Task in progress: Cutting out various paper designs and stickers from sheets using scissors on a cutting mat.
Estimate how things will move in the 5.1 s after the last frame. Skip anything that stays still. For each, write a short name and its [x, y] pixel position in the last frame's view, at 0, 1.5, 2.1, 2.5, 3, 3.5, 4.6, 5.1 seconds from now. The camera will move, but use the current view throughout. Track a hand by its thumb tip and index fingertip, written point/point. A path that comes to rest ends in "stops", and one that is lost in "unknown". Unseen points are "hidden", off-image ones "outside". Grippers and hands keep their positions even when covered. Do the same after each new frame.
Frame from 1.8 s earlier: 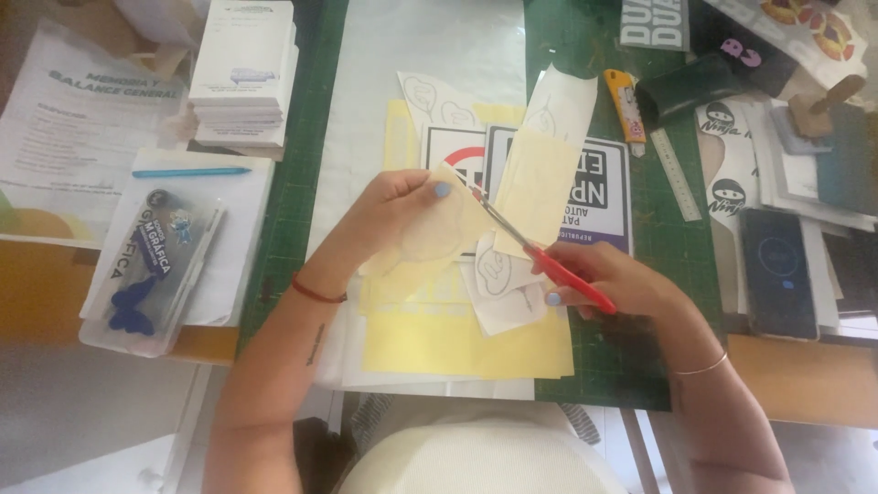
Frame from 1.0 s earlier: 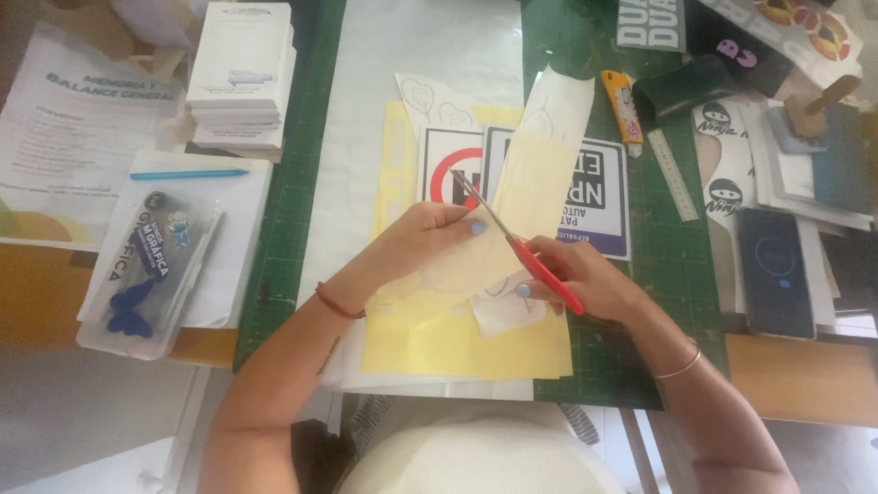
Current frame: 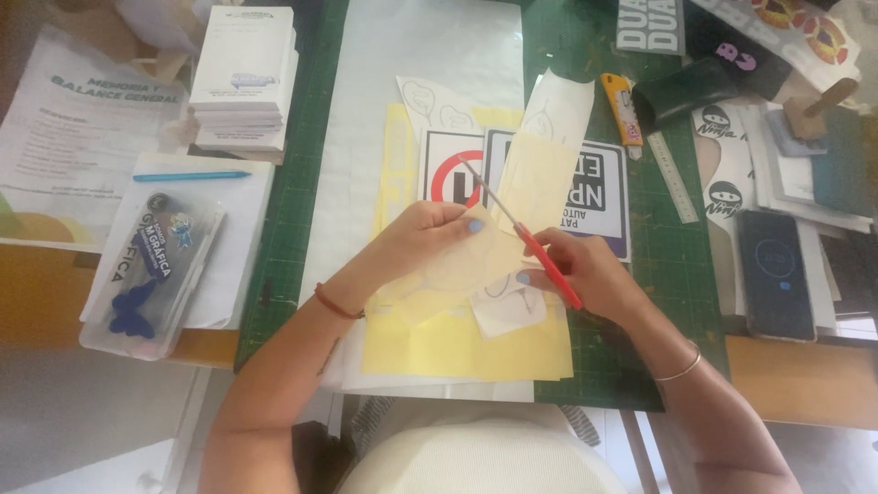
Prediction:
red-handled scissors: [523, 233] [539, 259] [568, 221] [585, 157] [515, 148] [546, 139] [666, 146] [659, 146]
pale yellow sticker sheet: [453, 263] [472, 259] [456, 239] [427, 160] [426, 165] [364, 127] [409, 194] [409, 194]
left hand: [482, 223]/[481, 241] [467, 221]/[488, 242] [459, 185]/[481, 192] [379, 137]/[409, 125] [377, 141]/[397, 126] [332, 71]/[331, 88] [406, 91]/[426, 106] [482, 156]/[490, 152]
right hand: [528, 276]/[525, 256] [565, 295]/[519, 299] [581, 270]/[533, 253] [533, 202]/[544, 158] [486, 203]/[497, 162] [503, 185]/[521, 148] [621, 185]/[634, 162] [616, 186]/[631, 158]

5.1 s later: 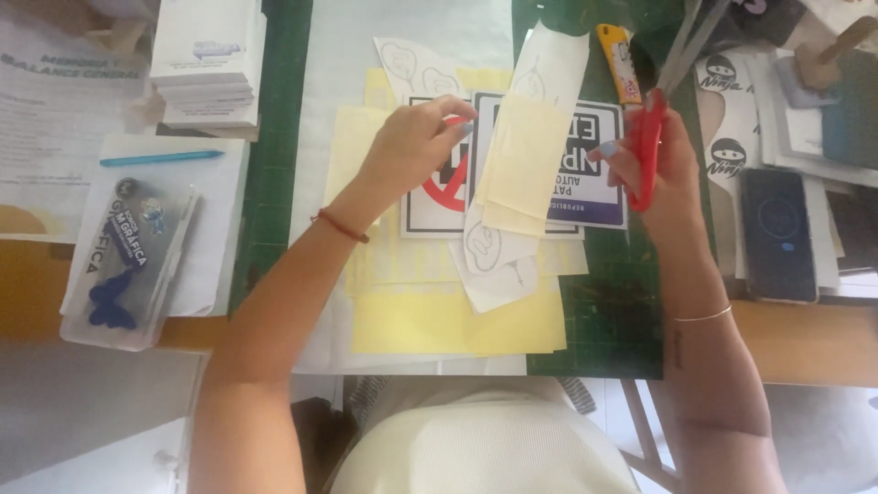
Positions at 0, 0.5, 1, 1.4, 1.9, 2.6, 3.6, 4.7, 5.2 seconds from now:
red-handled scissors: [654, 104] [650, 105] [646, 107] [647, 106] [652, 108] [653, 109] [634, 120] [675, 112] [652, 113]
pale yellow sticker sheet: [523, 158] [523, 158] [523, 158] [523, 158] [572, 163] [569, 143] [515, 111] [529, 103] [509, 79]
left hand: [465, 124]/[474, 119] [499, 92]/[503, 106] [518, 91]/[513, 96] [517, 87]/[510, 103] [562, 77]/[554, 81] [550, 39]/[526, 87] outside/[499, 43] [500, 92]/[481, 122] [456, 68]/[404, 94]
right hand: [608, 150]/[624, 119] [605, 145]/[621, 121] [604, 150]/[620, 118] [604, 146]/[621, 115] [589, 147]/[616, 103] [586, 151]/[607, 120] [572, 174]/[593, 131] [607, 153]/[629, 123] [589, 159]/[608, 130]

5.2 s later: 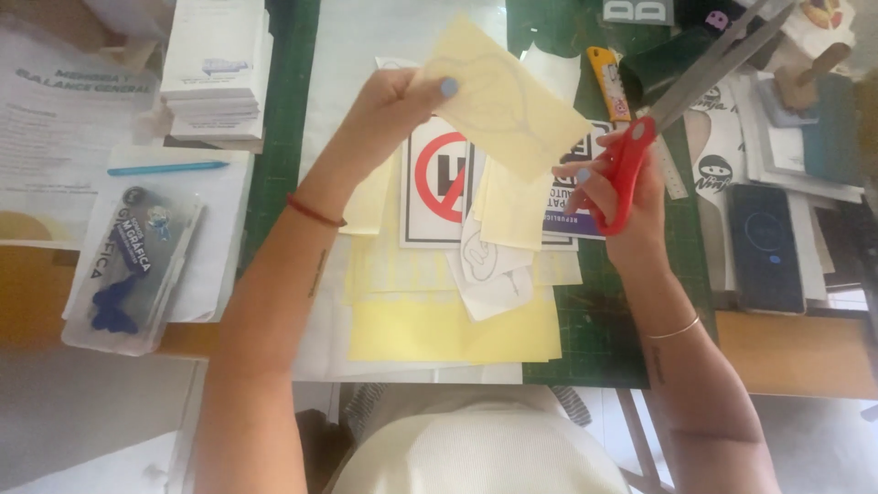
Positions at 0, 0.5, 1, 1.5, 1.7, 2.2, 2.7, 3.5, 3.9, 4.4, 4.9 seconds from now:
red-handled scissors: [641, 132] [617, 144] [604, 145] [587, 146] [580, 146] [608, 137] [640, 131] [625, 144] [605, 161] [523, 160] [523, 160]
pale yellow sticker sheet: [505, 99] [321, 163] [352, 173] [363, 172] [358, 169] [350, 168] [339, 170] stops
pale yellow sticker sheet: [513, 206] [513, 206] [513, 206] [513, 206] [513, 206] [513, 206] [513, 206] [513, 206] [528, 172] [546, 124] [532, 137]
left hand: [455, 88]/[407, 111] [325, 106]/[311, 136] [352, 129]/[327, 136] [340, 192]/[353, 181] [379, 226]/[361, 173] [373, 234]/[348, 167] [467, 148]/[459, 140] [494, 117]/[495, 124] [505, 90]/[503, 96] [530, 77]/[522, 76] [530, 69]/[505, 113]
right hand: [582, 174]/[599, 147] [580, 176]/[598, 151] [579, 176]/[597, 152] [575, 174]/[594, 153] [574, 173]/[591, 152] [589, 167]/[605, 148] [599, 165]/[615, 144] [619, 195]/[640, 145] [618, 170]/[631, 172] [559, 175]/[550, 165] [558, 179]/[552, 187]

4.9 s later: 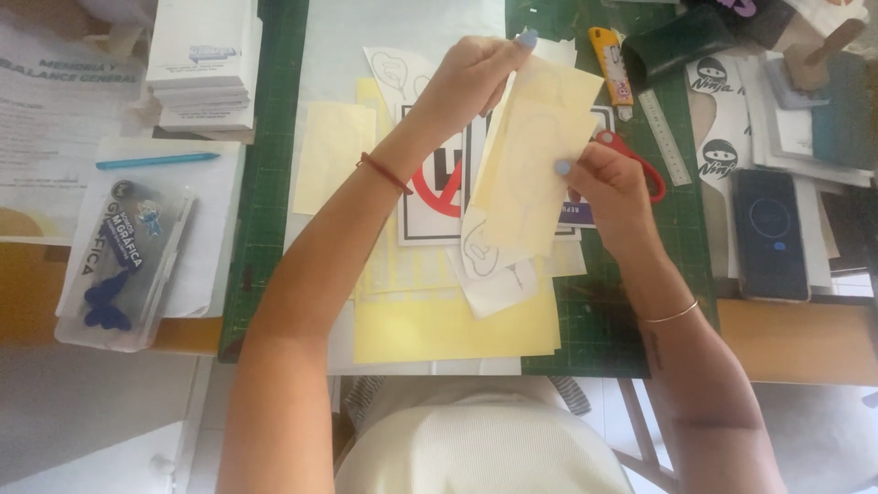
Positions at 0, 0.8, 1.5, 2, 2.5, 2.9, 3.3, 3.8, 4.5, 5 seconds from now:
pale yellow sticker sheet: [535, 117] [551, 185] [273, 177] [290, 160] [300, 170] [308, 175] [316, 178] [318, 182] [316, 184] [316, 165]
pale yellow sticker sheet: [532, 185] [547, 195] [285, 112] [303, 156] [313, 168] [321, 174] [325, 177] [325, 182] [322, 184] [324, 165]
left hand: [532, 46]/[505, 94] [542, 141]/[539, 180] [253, 71]/[243, 102] [268, 119]/[246, 125] [268, 134]/[262, 139] [269, 141]/[259, 143] [283, 142]/[281, 150] [288, 144]/[282, 150] [288, 143]/[276, 153] [297, 123]/[285, 135]
right hand: [561, 162]/[554, 171] [568, 154]/[581, 148] [385, 100]/[369, 100] [363, 96]/[347, 94] [359, 99]/[342, 97] [357, 101]/[343, 115] [332, 133]/[352, 105] [332, 154]/[355, 119] [345, 142]/[353, 130] [341, 114]/[334, 105]

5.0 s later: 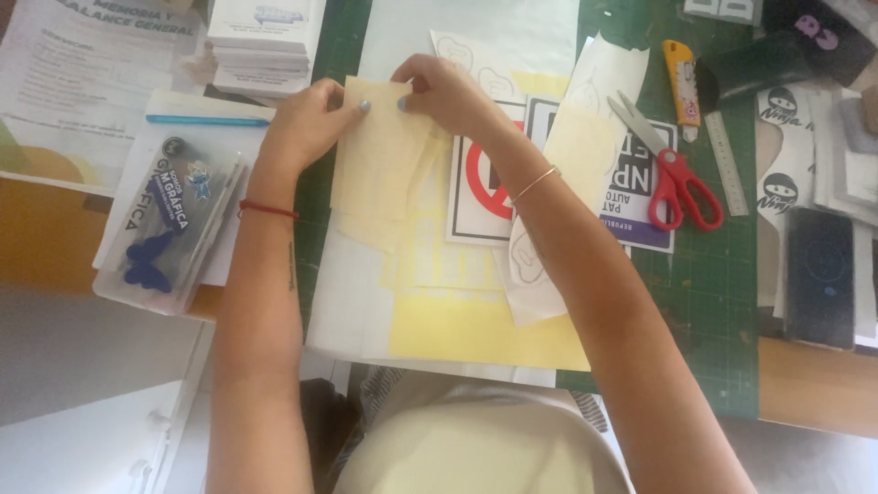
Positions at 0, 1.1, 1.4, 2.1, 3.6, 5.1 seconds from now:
pale yellow sticker sheet: hidden [440, 72] [454, 78] [429, 98] [444, 128] [459, 87]
pale yellow sticker sheet: [377, 148] [365, 85] [353, 89] [329, 93] [361, 101] [338, 91]
left hand: [364, 103]/[347, 113] [347, 73]/[356, 57] [337, 69]/[353, 58] [312, 50]/[341, 41] [348, 65]/[368, 70] [306, 40]/[324, 40]
right hand: [406, 98]/[399, 88] [461, 41]/[444, 41] [480, 40]/[466, 40] [456, 72]/[452, 67] [453, 78]/[452, 76] [483, 51]/[476, 33]

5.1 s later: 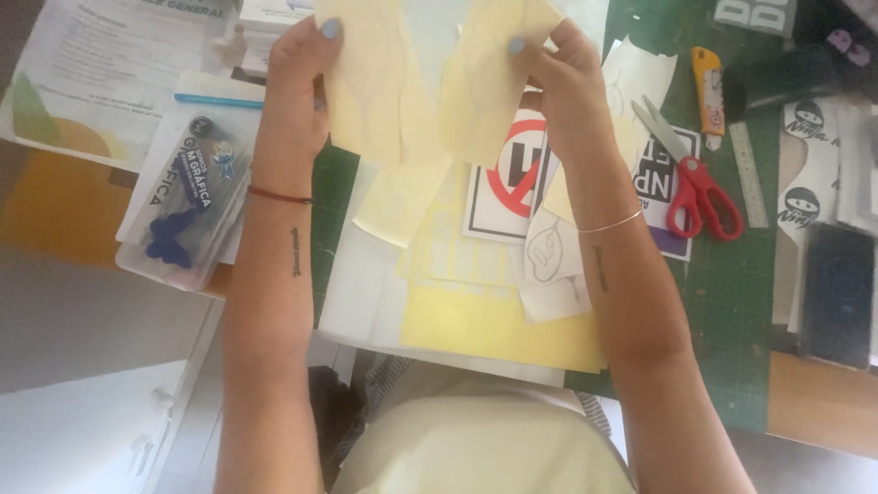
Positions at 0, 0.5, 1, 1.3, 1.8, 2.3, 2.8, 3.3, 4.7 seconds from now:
pale yellow sticker sheet: [398, 206] [398, 206] [398, 206] [445, 116] [466, 86] hidden hidden hidden hidden
pale yellow sticker sheet: [487, 82] [409, 96] [426, 98] hidden hidden hidden hidden hidden hidden
pale yellow sticker sheet: [366, 80] [344, 75] [360, 81] [364, 82] [429, 83] [430, 67] [438, 80] [421, 84] [403, 71]
left hand: [339, 27]/[356, 29] [310, 21]/[320, 10] [332, 21]/[336, 51] [339, 23]/[360, 36] [405, 53]/[361, 93] [414, 57]/[418, 36] [430, 76]/[437, 60] [402, 42]/[400, 69] [504, 169]/[487, 180]
right hand: [513, 48]/[506, 29] [442, 61]/[463, 25] [423, 168]/[448, 173] [474, 111]/[477, 117] [476, 12]/[476, 47] [459, 70]/[448, 50] [457, 85]/[439, 67] [432, 119]/[430, 143] [516, 163]/[552, 174]

